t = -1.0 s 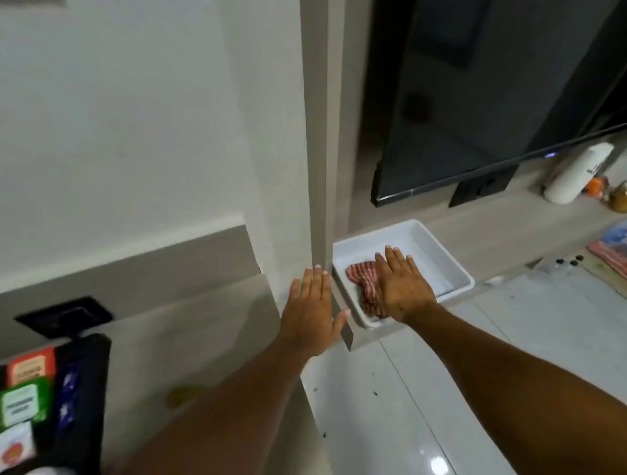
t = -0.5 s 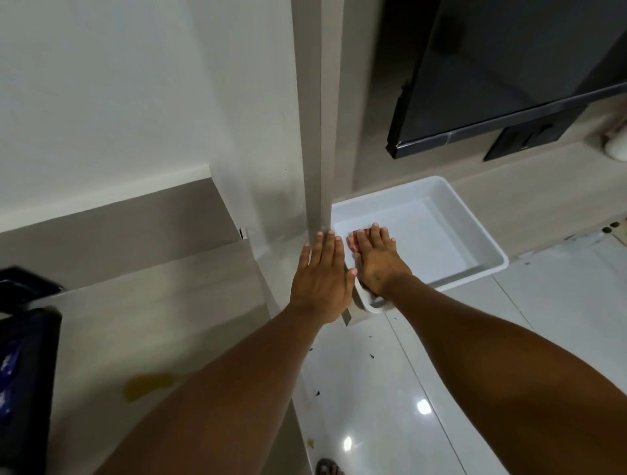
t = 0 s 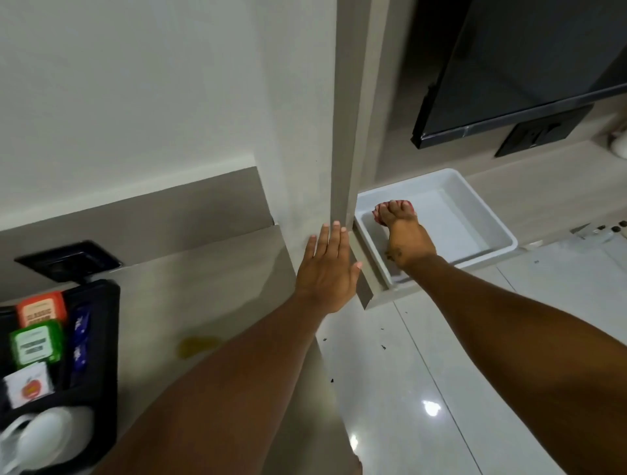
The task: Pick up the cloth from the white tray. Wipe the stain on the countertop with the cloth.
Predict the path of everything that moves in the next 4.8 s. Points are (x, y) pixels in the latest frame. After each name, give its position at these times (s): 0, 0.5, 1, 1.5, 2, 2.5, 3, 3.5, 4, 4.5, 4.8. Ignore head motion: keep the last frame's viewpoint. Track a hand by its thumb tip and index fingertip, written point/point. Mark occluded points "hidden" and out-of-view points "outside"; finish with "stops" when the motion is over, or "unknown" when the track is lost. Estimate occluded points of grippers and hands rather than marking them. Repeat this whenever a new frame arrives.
red and white checkered cloth: (396, 217) (300, 353) (279, 406) (276, 338) (253, 273) (201, 271) (158, 297) (157, 335) (176, 372) (193, 381) (238, 401)
left hand: (357, 262)/(342, 230) (229, 412)/(212, 360) outside/(145, 438) outside/(149, 436) stops
right hand: (385, 249)/(379, 212) (287, 385)/(286, 325) (243, 425)/(277, 379) (245, 364)/(273, 318) (233, 293)/(245, 262) (192, 290)/(193, 263) (149, 321)/(151, 290) (154, 372)/(145, 330) (174, 424)/(163, 368) (171, 444)/(182, 372) (213, 454)/(230, 383)

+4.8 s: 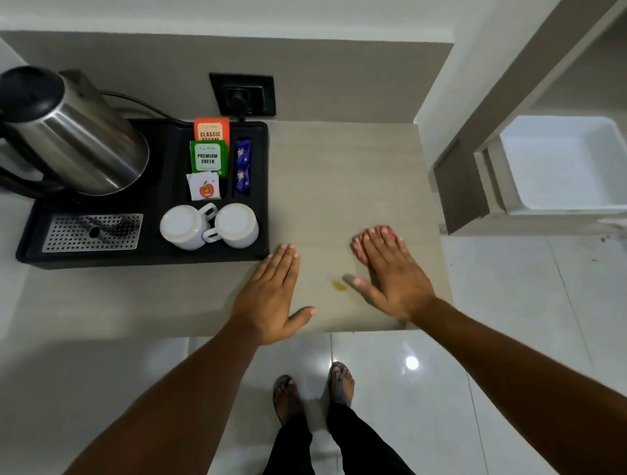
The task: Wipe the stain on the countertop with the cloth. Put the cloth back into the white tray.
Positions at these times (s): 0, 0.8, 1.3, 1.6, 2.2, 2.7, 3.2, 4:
red and white checkered cloth: (376, 248) (344, 286) (371, 254) (407, 190) (363, 143) (396, 252) (490, 215) (526, 162)
left hand: (312, 305)/(292, 254) (317, 317)/(294, 254) (316, 313)/(293, 253) (317, 312)/(294, 254) (316, 311)/(294, 255) (318, 310)/(295, 254) (415, 253)/(396, 199) (520, 180)/(501, 143)
right hand: (355, 276)/(369, 234) (316, 313)/(332, 272) (346, 271)/(363, 240) (381, 194)/(397, 178) (338, 146)/(345, 133) (389, 274)/(381, 238) (482, 239)/(477, 197) (507, 177)/(510, 150)

